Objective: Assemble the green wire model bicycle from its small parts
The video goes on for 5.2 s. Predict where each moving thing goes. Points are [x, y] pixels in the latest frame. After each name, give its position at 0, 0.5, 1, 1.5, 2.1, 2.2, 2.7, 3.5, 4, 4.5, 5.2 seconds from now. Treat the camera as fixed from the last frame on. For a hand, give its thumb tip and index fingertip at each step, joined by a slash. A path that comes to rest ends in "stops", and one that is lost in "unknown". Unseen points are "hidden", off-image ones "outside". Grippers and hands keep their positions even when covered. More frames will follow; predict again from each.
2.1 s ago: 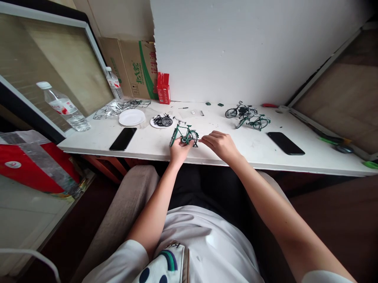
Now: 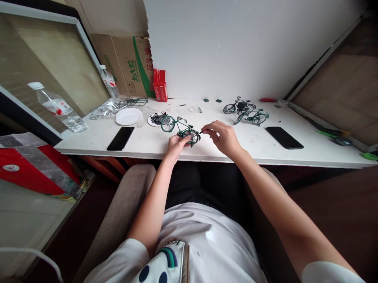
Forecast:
small black screwdriver: [204, 130] [205, 131] [204, 133] [203, 135] [202, 136] stops
right hand: [208, 129]/[201, 132] [209, 130]/[201, 132] [209, 130]/[201, 134] [204, 136]/[201, 137] [200, 136]/[201, 137] [200, 135]/[202, 139] [199, 133]/[206, 143] [200, 136]/[203, 139] [198, 136]/[204, 141] [197, 134]/[201, 144] [198, 139]/[202, 144]

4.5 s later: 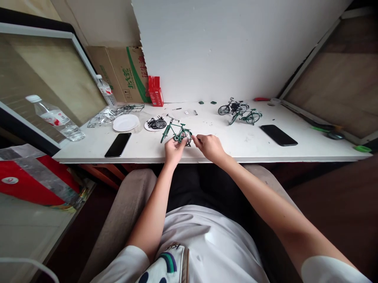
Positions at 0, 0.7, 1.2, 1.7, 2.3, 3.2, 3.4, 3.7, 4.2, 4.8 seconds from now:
green model bicycle: [177, 133] [178, 132] [178, 133] [183, 132] [194, 126] [194, 129] [194, 130] [193, 131] [191, 129] [185, 140]
left hand: [188, 137]/[186, 135] [189, 137]/[186, 136] [189, 137]/[186, 135] [195, 139]/[191, 138] [191, 138]/[189, 137] [125, 134]/[119, 139] [111, 130]/[112, 146] [125, 133]/[125, 135] [173, 138]/[171, 136] [175, 138]/[177, 137]
right hand: [192, 136]/[197, 146] [194, 141]/[198, 145] [198, 136]/[198, 142] [208, 131]/[209, 134] [205, 127]/[203, 136] [205, 128]/[203, 137] [206, 128]/[205, 138] [204, 128]/[204, 137] [205, 125]/[203, 135] [197, 133]/[198, 141]

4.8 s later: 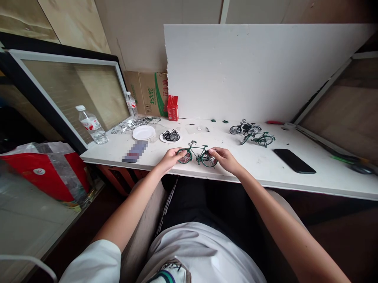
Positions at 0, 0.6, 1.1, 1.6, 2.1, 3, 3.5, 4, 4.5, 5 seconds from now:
green model bicycle: [197, 155] [196, 152] [197, 158] [185, 147] [184, 150] [189, 154] [190, 154] [187, 155] [190, 153] [190, 151]
small green plastic panel: [213, 120] [213, 120] [213, 120] [213, 120] [213, 120] [213, 120] hidden hidden hidden [194, 135]
left hand: [188, 152]/[189, 151] [186, 149]/[193, 147] [193, 153]/[193, 155] [183, 145]/[182, 147] [181, 146]/[180, 148] [183, 151]/[184, 150] [184, 150]/[184, 149] [184, 150]/[183, 153] [187, 149]/[184, 152] [189, 138]/[187, 135]
right hand: [209, 150]/[209, 157] [213, 146]/[210, 154] [209, 149]/[205, 155] [226, 122]/[226, 116] [224, 121]/[225, 118] [222, 122]/[222, 122] unknown

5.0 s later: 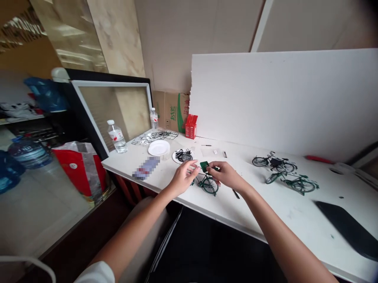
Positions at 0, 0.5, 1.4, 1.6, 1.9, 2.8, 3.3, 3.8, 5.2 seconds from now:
small green plastic panel: [204, 166] [197, 169] [211, 181] [211, 182] [212, 187] [218, 201] [217, 210] [220, 215] [229, 246]
small green plastic panel: hidden [216, 176] [212, 183] [212, 185] [214, 190] [220, 206] [218, 217] [221, 222] [230, 257]
left hand: [199, 169]/[198, 163] [200, 172]/[198, 171] [209, 186]/[210, 182] [208, 187]/[209, 182] [209, 193]/[209, 187] [213, 211]/[217, 193] [216, 224]/[220, 200] [221, 236]/[226, 209] [224, 261]/[224, 259]
right hand: [207, 169]/[209, 172] [207, 179]/[206, 172] [215, 190]/[210, 174] [212, 194]/[209, 175] [213, 196]/[210, 179] [218, 217]/[217, 193] [215, 230]/[219, 210] [214, 232]/[222, 220] [233, 261]/[234, 245]

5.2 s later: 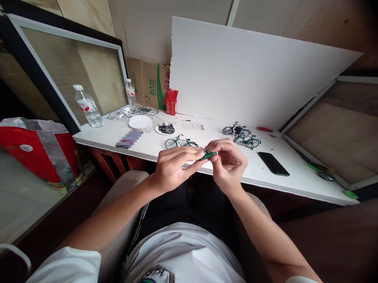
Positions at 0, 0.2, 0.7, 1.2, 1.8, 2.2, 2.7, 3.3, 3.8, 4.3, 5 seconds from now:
green model bicycle: [181, 143] [181, 143] [181, 143] [182, 145] [181, 145] [182, 147] [186, 147] [188, 148] [189, 151] [193, 150] [205, 124]
small green plastic panel: [208, 156] [205, 148] [201, 150] [196, 147] [195, 147] [194, 147] [194, 146] [190, 148] [189, 150] [194, 148] [203, 123]
small green plastic panel: [209, 155] [206, 148] [203, 149] [197, 147] [195, 147] [195, 147] [194, 145] [191, 147] [190, 149] [195, 148] hidden
left hand: [205, 161]/[205, 158] [206, 158]/[202, 146] [199, 155]/[203, 147] [175, 144]/[171, 133] [175, 151]/[173, 140] [179, 143]/[176, 141] [185, 144]/[183, 142] [187, 147]/[186, 144] [188, 149]/[185, 146] [192, 149]/[188, 146] [203, 121]/[198, 121]
right hand: [211, 152]/[211, 152] [209, 148]/[210, 146] [202, 150]/[202, 146] [196, 145]/[198, 148] [193, 147]/[195, 148] [194, 148]/[195, 147] [196, 146]/[197, 143] [195, 148]/[194, 144] [193, 152]/[190, 147] [197, 149]/[194, 146] [215, 141]/[214, 136]

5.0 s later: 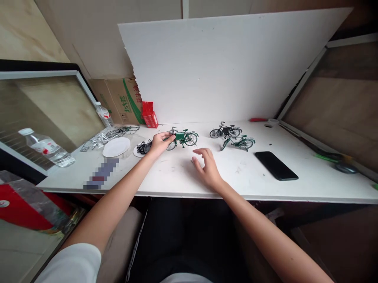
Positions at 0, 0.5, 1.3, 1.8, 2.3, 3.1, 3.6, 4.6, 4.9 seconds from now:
green model bicycle: [181, 138] [202, 120] [207, 122] [194, 119] [182, 122] [177, 129] [178, 134] [179, 136] [179, 131]
small green plastic panel: [180, 136] [201, 118] [206, 121] [193, 117] [179, 120] [174, 128] [175, 132] [176, 134] [178, 128]
small green plastic panel: hidden hidden hidden hidden hidden [198, 128] [201, 131] [202, 135] [204, 134]
left hand: [178, 136]/[174, 135] [199, 117]/[197, 119] [205, 119]/[202, 120] [190, 115]/[189, 117] [177, 118]/[176, 121] [170, 127]/[170, 131] [171, 131]/[171, 135] [173, 133]/[173, 136] [167, 126]/[170, 131]
right hand: [195, 158]/[193, 152] [198, 161]/[196, 155] [198, 163]/[194, 157] [202, 140]/[200, 139] [205, 135]/[207, 131] [196, 124]/[196, 128] [189, 130]/[200, 133] [189, 134]/[202, 136] [192, 131]/[204, 136]

